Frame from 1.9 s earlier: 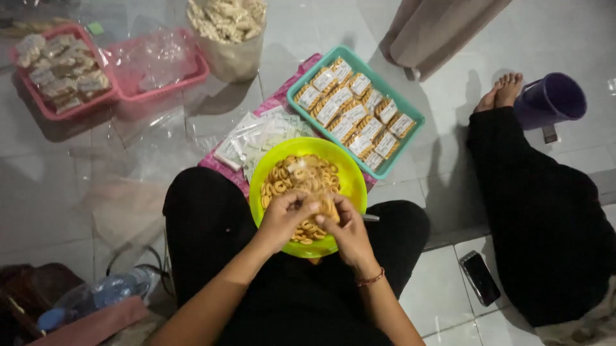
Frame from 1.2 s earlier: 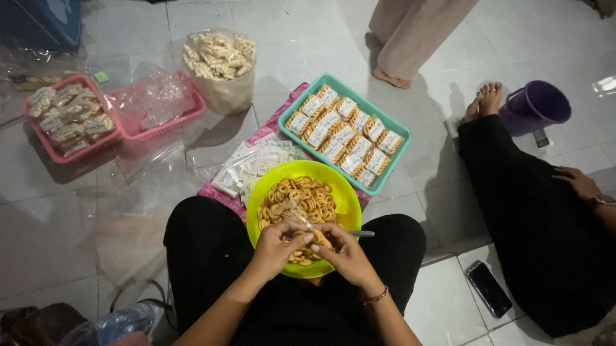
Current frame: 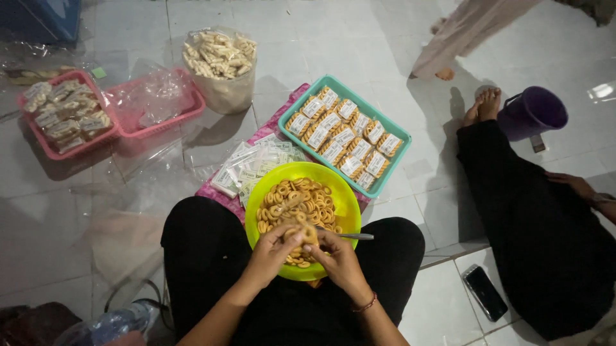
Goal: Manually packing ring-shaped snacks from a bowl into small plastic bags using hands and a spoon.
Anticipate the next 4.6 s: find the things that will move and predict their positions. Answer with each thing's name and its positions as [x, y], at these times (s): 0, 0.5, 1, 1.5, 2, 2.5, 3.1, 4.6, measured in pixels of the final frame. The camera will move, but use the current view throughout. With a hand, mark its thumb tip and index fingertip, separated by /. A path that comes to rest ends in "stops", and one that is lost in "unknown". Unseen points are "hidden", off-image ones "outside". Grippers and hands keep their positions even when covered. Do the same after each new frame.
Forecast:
small plastic bag filled with ring snacks: [301, 234] [306, 249] [304, 249] [299, 253] [291, 231] [239, 177] [237, 180] [296, 200]
left hand: [298, 238]/[303, 228] [306, 256]/[310, 247] [306, 264]/[313, 250] [299, 265]/[302, 251] [299, 244]/[296, 230] [245, 180]/[244, 176] [243, 182]/[243, 178] [298, 213]/[298, 191]
right hand: [306, 249]/[305, 238] [314, 250]/[315, 231] [321, 246]/[331, 222] [321, 259]/[319, 252] [330, 241]/[326, 232] [310, 163]/[306, 160] [300, 173]/[298, 166] [326, 167]/[309, 170]

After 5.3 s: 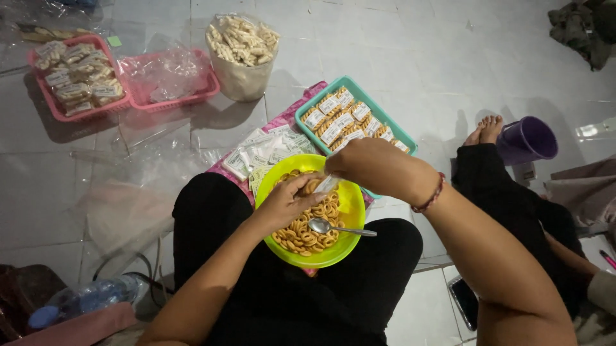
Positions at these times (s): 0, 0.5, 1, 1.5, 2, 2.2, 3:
small plastic bag filled with ring snacks: [313, 186] [313, 183] [320, 185] [319, 192] [320, 192] [320, 199] [309, 257]
white paper label: [326, 185] [325, 176] [322, 188] [322, 194] [321, 193] [321, 201] [308, 261]
left hand: [319, 195]/[319, 173] [317, 188]/[322, 174] [309, 182]/[321, 175] [311, 184]/[323, 178] [315, 186]/[323, 178] [321, 198]/[319, 182] [302, 252]/[302, 255]
right hand: [344, 172]/[331, 174] [337, 179]/[323, 167] [331, 180]/[319, 174] [328, 182]/[319, 177] [330, 177]/[339, 156] [326, 185]/[328, 187] [323, 252]/[323, 260]

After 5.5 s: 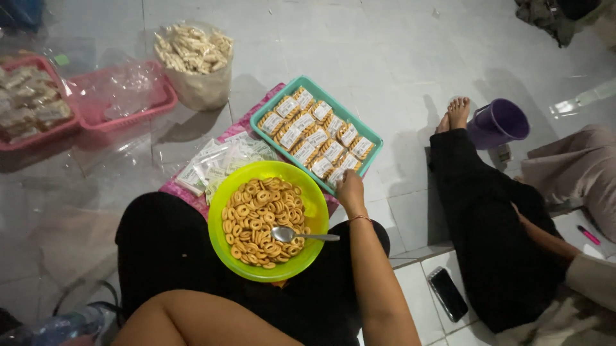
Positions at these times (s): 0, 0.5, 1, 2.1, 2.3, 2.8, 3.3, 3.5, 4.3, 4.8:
small plastic bag filled with ring snacks: [342, 175] [346, 173] [343, 173] [327, 167] stops
white paper label: [338, 176] [344, 175] [341, 174] [326, 168] stops
right hand: [339, 181]/[345, 177] [342, 186]/[346, 183] [340, 188]/[343, 183] [370, 198]/[370, 192] [370, 199]/[368, 193] [366, 197]/[366, 193] stops

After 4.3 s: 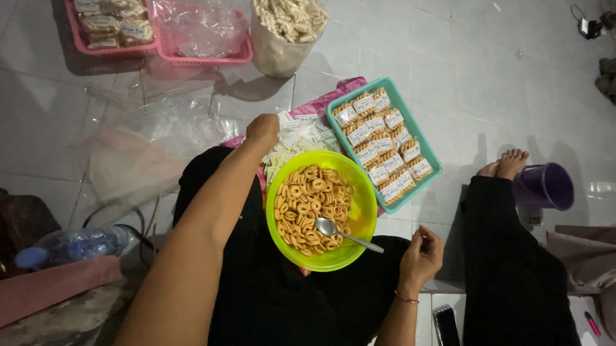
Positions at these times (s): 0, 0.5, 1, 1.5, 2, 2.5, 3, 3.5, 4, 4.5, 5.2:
small clear plastic bag: hidden hidden hidden [318, 113] [318, 106] [307, 106] [326, 158] [329, 215] [320, 240] [319, 256] [314, 258]
left hand: [270, 137]/[273, 132] [305, 140]/[308, 122] [303, 135]/[303, 137] [313, 118]/[314, 118] [312, 113]/[313, 108] [306, 111]/[307, 108] [330, 159]/[334, 153] [319, 216]/[323, 213] [318, 239]/[326, 235] [320, 258]/[328, 254] [302, 276]/[326, 249]
right hand: [418, 234]/[419, 230] [418, 234]/[420, 229] [412, 234]/[414, 229] [411, 235]/[413, 231] [412, 234]/[413, 230] [411, 235]/[412, 230] [412, 233]/[413, 227] [336, 236]/[340, 212] [324, 249]/[319, 245] [326, 250]/[305, 251] [339, 250]/[301, 255]

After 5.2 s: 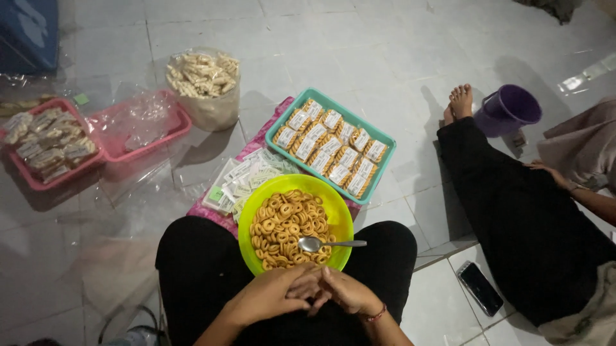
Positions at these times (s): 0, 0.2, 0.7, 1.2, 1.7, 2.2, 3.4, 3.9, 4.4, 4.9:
small clear plastic bag: [306, 285] [303, 281] [273, 270] [230, 264] [229, 266] [230, 269] [235, 267] [234, 269] [235, 268] [240, 268]
metal spoon: [331, 244] [331, 244] [329, 246] [331, 247] [331, 248] [324, 243] [325, 237] [324, 233] [317, 234] [317, 231]
left hand: [300, 308]/[314, 272] [298, 299]/[308, 271] [284, 283]/[293, 254] [241, 257]/[243, 226] [240, 252]/[243, 223] [241, 254]/[245, 224] [244, 254]/[244, 223] [245, 254]/[245, 223] [246, 253]/[246, 222] [256, 258]/[258, 228]
right hand: [324, 268]/[296, 287] [319, 269]/[297, 279] [352, 239]/[354, 230] [346, 248]/[352, 233] [353, 248]/[356, 243] [332, 240]/[325, 236] [353, 234]/[344, 236] [348, 233]/[340, 233] [337, 234]/[330, 234] [349, 226]/[339, 227]

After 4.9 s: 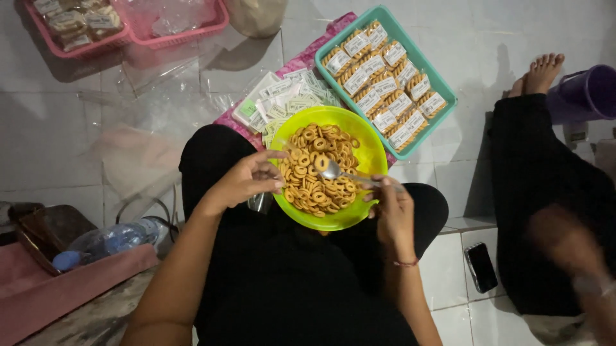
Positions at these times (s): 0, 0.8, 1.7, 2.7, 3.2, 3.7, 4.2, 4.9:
small clear plastic bag: [260, 194] [297, 194] [297, 185] [301, 181] [303, 157] [302, 138] [301, 141] [303, 163]
metal spoon: [351, 176] [332, 195] [337, 186] [339, 180] [339, 147] [330, 134] [331, 137] [339, 161]
left hand: [279, 188]/[285, 156] [309, 208]/[317, 189] [301, 176]/[314, 170] [296, 170]/[310, 166] [306, 144]/[316, 140] [299, 133]/[309, 132] [305, 131]/[312, 130] [303, 146]/[314, 146]
right hand: [387, 178]/[374, 176] [357, 198]/[346, 190] [361, 199]/[358, 188] [369, 201]/[362, 191] [372, 150]/[363, 149] [360, 140]/[349, 139] [356, 145]/[347, 145] [366, 172]/[355, 167]

